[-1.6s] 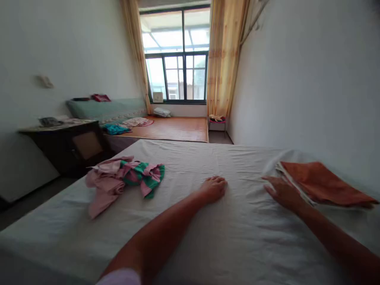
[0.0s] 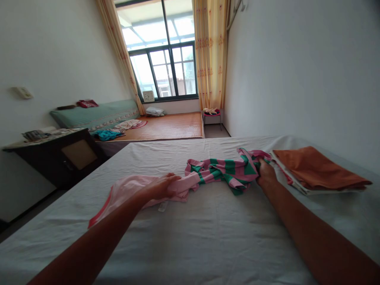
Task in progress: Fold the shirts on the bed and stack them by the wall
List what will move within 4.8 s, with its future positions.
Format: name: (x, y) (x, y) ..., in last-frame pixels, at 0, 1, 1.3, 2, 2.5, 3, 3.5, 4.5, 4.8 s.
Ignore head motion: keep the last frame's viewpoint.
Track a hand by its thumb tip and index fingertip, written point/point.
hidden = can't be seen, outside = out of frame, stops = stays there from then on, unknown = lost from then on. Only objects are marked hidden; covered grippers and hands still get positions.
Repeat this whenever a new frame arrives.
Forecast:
pink and green striped shirt: (229, 170) (226, 169) (229, 171) (209, 169) (220, 161) (220, 167) (210, 177) (206, 175) (206, 175)
light pink shirt with red collar: (140, 192) (117, 190) stops
left hand: (175, 194)/(181, 180) (227, 187)/(231, 178) (204, 155)/(204, 154) (195, 146)/(193, 147) (197, 127)/(196, 123) (189, 179)/(194, 179) (163, 163)/(165, 163) (177, 155)/(177, 153) (174, 208)/(181, 199)
right hand: (257, 157)/(256, 159) (243, 156)/(242, 158) (254, 153)/(255, 155) (226, 181)/(225, 165) (255, 158)/(254, 158) (248, 165)/(249, 156) (252, 163)/(253, 162) (234, 207)/(228, 200) (244, 214)/(237, 208)

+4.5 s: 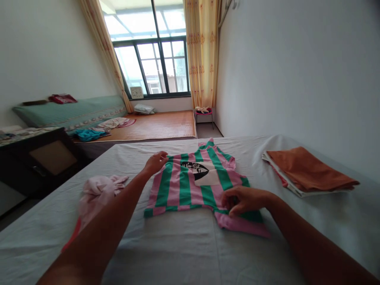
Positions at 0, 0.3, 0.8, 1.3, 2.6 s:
pink and green striped shirt: (201, 181) (201, 182) (201, 193) (200, 192) (199, 190)
left hand: (169, 159)/(168, 157) (166, 224)/(174, 211) (166, 219)/(167, 220) (159, 183)/(163, 176) (167, 187)/(171, 183)
right hand: (234, 220)/(226, 210) (243, 224)/(235, 217) (238, 217)/(234, 217) (235, 177)/(234, 172) (230, 170)/(228, 163)

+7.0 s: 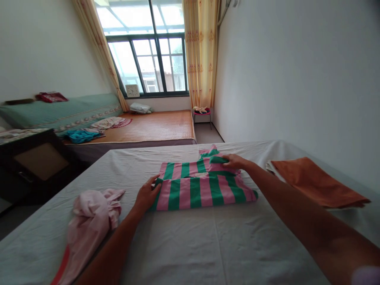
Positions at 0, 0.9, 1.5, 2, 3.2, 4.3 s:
left hand: (162, 184)/(161, 175) (161, 186)/(162, 177) (174, 195)/(175, 184) (172, 195)/(172, 183) (166, 164)/(169, 163) (162, 190)/(167, 190)
right hand: (222, 168)/(220, 164) (221, 183)/(215, 182) (216, 198)/(208, 185) (217, 200)/(209, 186) (212, 151)/(214, 151) (231, 176)/(230, 172)

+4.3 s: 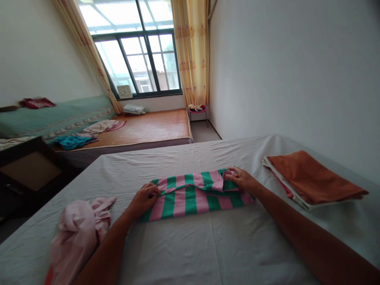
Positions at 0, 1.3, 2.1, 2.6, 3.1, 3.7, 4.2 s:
pink and green striped shirt: (195, 194) (190, 192) (194, 194) (193, 193) (192, 196) (215, 190) (226, 189)
left hand: (155, 196)/(160, 196) (214, 202)/(214, 185) (172, 184)/(174, 176) (165, 188)/(163, 180) (153, 196)/(151, 191) (198, 173)/(195, 168) (228, 166)/(221, 160)
right hand: (226, 176)/(225, 171) (212, 198)/(208, 181) (216, 187)/(212, 177) (218, 190)/(216, 178) (223, 186)/(219, 179) (257, 175)/(250, 169) (263, 173)/(255, 167)

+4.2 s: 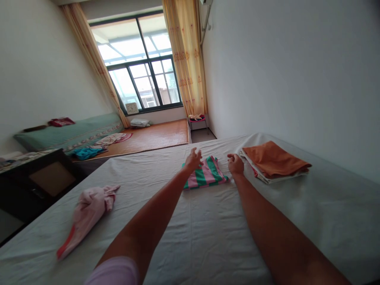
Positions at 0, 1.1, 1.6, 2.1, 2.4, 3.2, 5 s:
pink and green striped shirt: (205, 173) (199, 175) (233, 135) (268, 157) stops
light pink shirt with red collar: (89, 211) (89, 211) (89, 211) (89, 211) (89, 211) (95, 212) (189, 185)
left hand: (201, 152)/(199, 150) (189, 184)/(190, 173) (185, 178)/(184, 170) (187, 181)/(188, 174) (188, 183)/(191, 177) (112, 198)/(117, 195) (156, 172)/(156, 168)
right hand: (232, 158)/(227, 155) (206, 166)/(208, 167) (235, 133)/(236, 132) (304, 161)/(303, 158) (247, 162)/(252, 165) (195, 186)/(192, 184) (226, 156)/(229, 158)

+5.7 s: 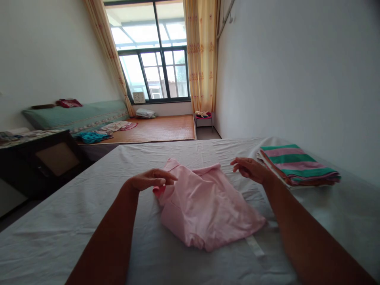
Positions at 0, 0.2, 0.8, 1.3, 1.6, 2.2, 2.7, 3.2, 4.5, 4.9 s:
light pink shirt with red collar: (205, 206) (205, 206) (203, 185) (199, 181) (201, 182) (204, 171) (205, 171) (201, 171) (201, 175) (202, 176)
left hand: (165, 180)/(170, 176) (169, 168)/(171, 167) (168, 147)/(171, 142) (157, 217)/(172, 206) (164, 204)/(167, 204) (172, 162)/(172, 166) (172, 180)/(175, 178) (180, 171)/(184, 168) (177, 167)/(178, 161) (175, 168)/(178, 168)
right hand: (237, 163)/(231, 167) (221, 170)/(220, 160) (228, 143)/(228, 139) (247, 213)/(234, 201) (246, 200)/(242, 200) (232, 164)/(235, 166) (242, 184)/(241, 184) (223, 178)/(216, 173) unknown

